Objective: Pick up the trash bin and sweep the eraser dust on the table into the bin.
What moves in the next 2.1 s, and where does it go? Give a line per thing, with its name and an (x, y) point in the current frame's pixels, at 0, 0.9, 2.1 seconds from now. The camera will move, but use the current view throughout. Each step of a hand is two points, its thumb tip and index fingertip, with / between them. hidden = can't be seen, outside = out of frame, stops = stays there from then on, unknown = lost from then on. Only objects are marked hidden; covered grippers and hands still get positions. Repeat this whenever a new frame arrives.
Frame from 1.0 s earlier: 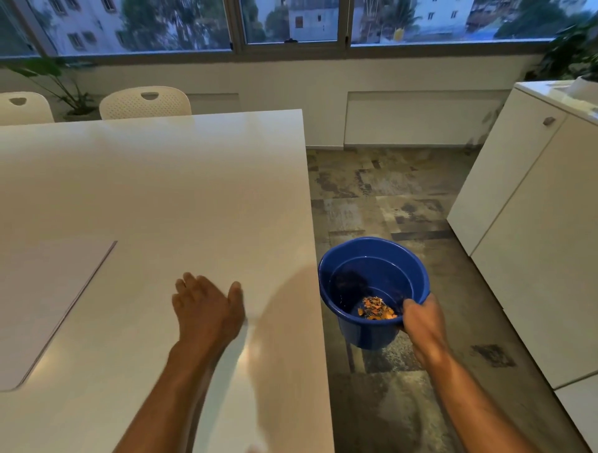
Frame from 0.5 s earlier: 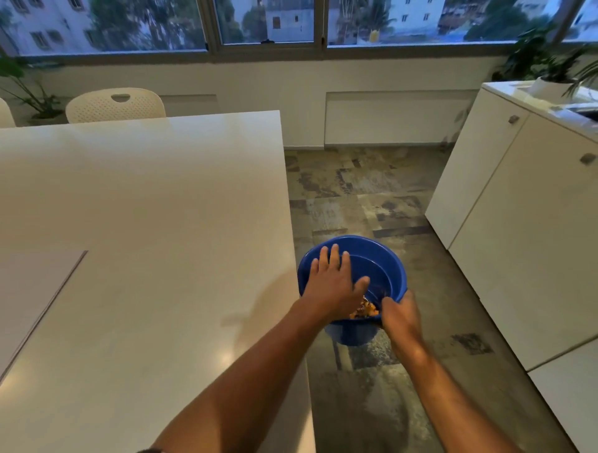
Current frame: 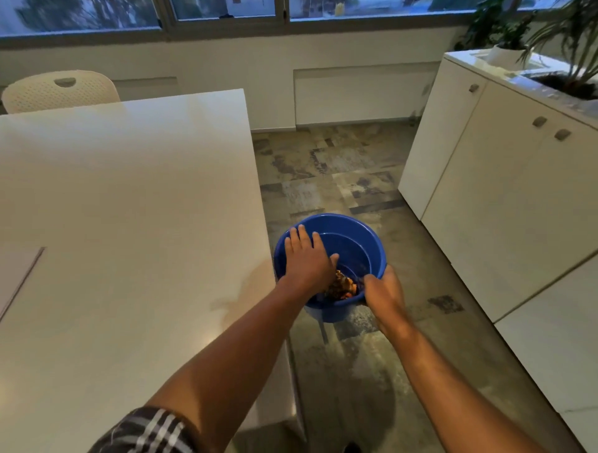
blue plastic trash bin: (334, 263) (369, 307) (333, 358)
left hand: (335, 252)/(312, 229) (335, 319)/(335, 310) (314, 363)/(309, 359)
right hand: (366, 282)/(366, 260) (397, 309)/(395, 299) (347, 360)/(353, 348)

